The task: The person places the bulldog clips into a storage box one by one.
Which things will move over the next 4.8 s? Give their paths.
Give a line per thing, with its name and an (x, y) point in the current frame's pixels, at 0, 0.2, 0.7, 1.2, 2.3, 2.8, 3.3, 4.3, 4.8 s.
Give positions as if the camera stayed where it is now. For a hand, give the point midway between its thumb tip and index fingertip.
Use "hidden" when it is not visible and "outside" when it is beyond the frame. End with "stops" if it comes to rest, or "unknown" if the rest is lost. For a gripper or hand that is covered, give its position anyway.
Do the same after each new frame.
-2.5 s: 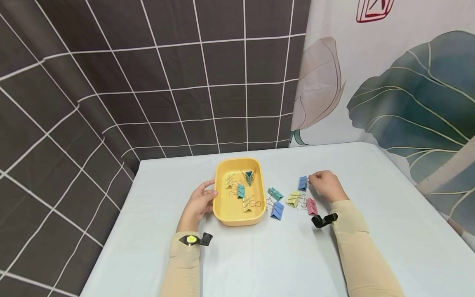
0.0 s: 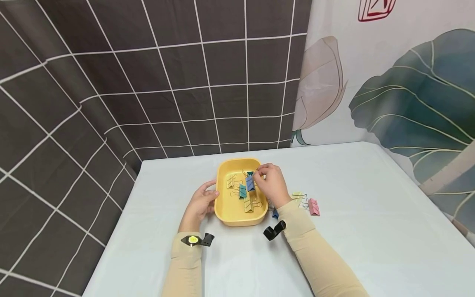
teal bulldog clip: (277, 194) (277, 194) (277, 194) (277, 194) (277, 194) (274, 191) (276, 193) (279, 189) (276, 181)
right hand: (259, 177) (256, 178) (258, 181) (262, 179) (277, 180) (275, 193) (277, 194) (279, 184) (278, 177)

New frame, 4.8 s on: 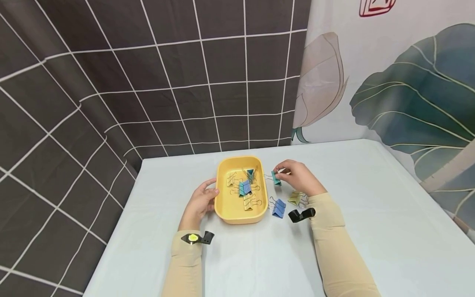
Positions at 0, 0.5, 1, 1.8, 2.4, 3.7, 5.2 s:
teal bulldog clip: (276, 179) (265, 182) (257, 189) (258, 194) (257, 197) stops
blue bulldog clip: (279, 209) (279, 209) (279, 209) (279, 209) (279, 209) (279, 209) (283, 200)
right hand: (278, 175) (266, 178) (257, 185) (260, 191) (261, 188) (270, 190) (287, 201)

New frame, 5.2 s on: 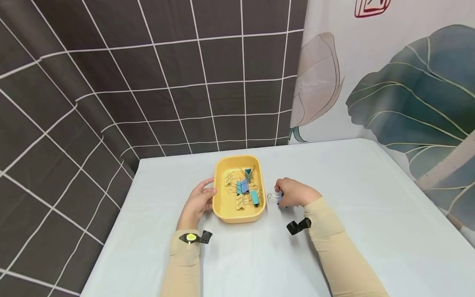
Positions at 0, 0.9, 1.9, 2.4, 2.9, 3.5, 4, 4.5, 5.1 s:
blue bulldog clip: (281, 199) (268, 184) (254, 200) (252, 203) (251, 207) stops
yellow bulldog clip: (293, 196) (293, 196) (293, 196) (293, 196) (293, 196) (293, 196) (293, 196) (289, 196) (283, 183)
right hand: (284, 200) (268, 184) (251, 202) (252, 206) (256, 197) (283, 182) (289, 195) (293, 199) (285, 184)

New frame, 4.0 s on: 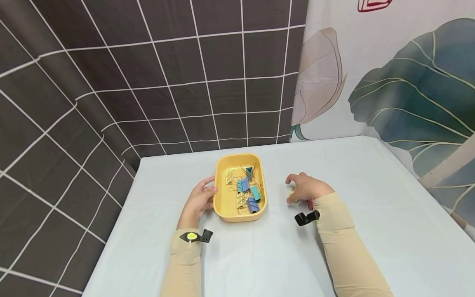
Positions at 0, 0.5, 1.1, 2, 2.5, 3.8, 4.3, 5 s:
yellow bulldog clip: (292, 194) (290, 195) (284, 181) (266, 178) (256, 180) (252, 201) stops
right hand: (290, 194) (294, 197) (286, 183) (267, 178) (257, 181) (267, 176) (285, 180) (308, 201)

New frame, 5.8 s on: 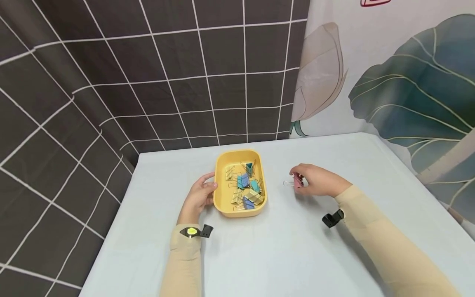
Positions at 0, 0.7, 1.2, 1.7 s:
pink bulldog clip: (298, 181) (262, 172) (247, 175) (243, 188)
right hand: (298, 182) (260, 173) (245, 176) (242, 172)

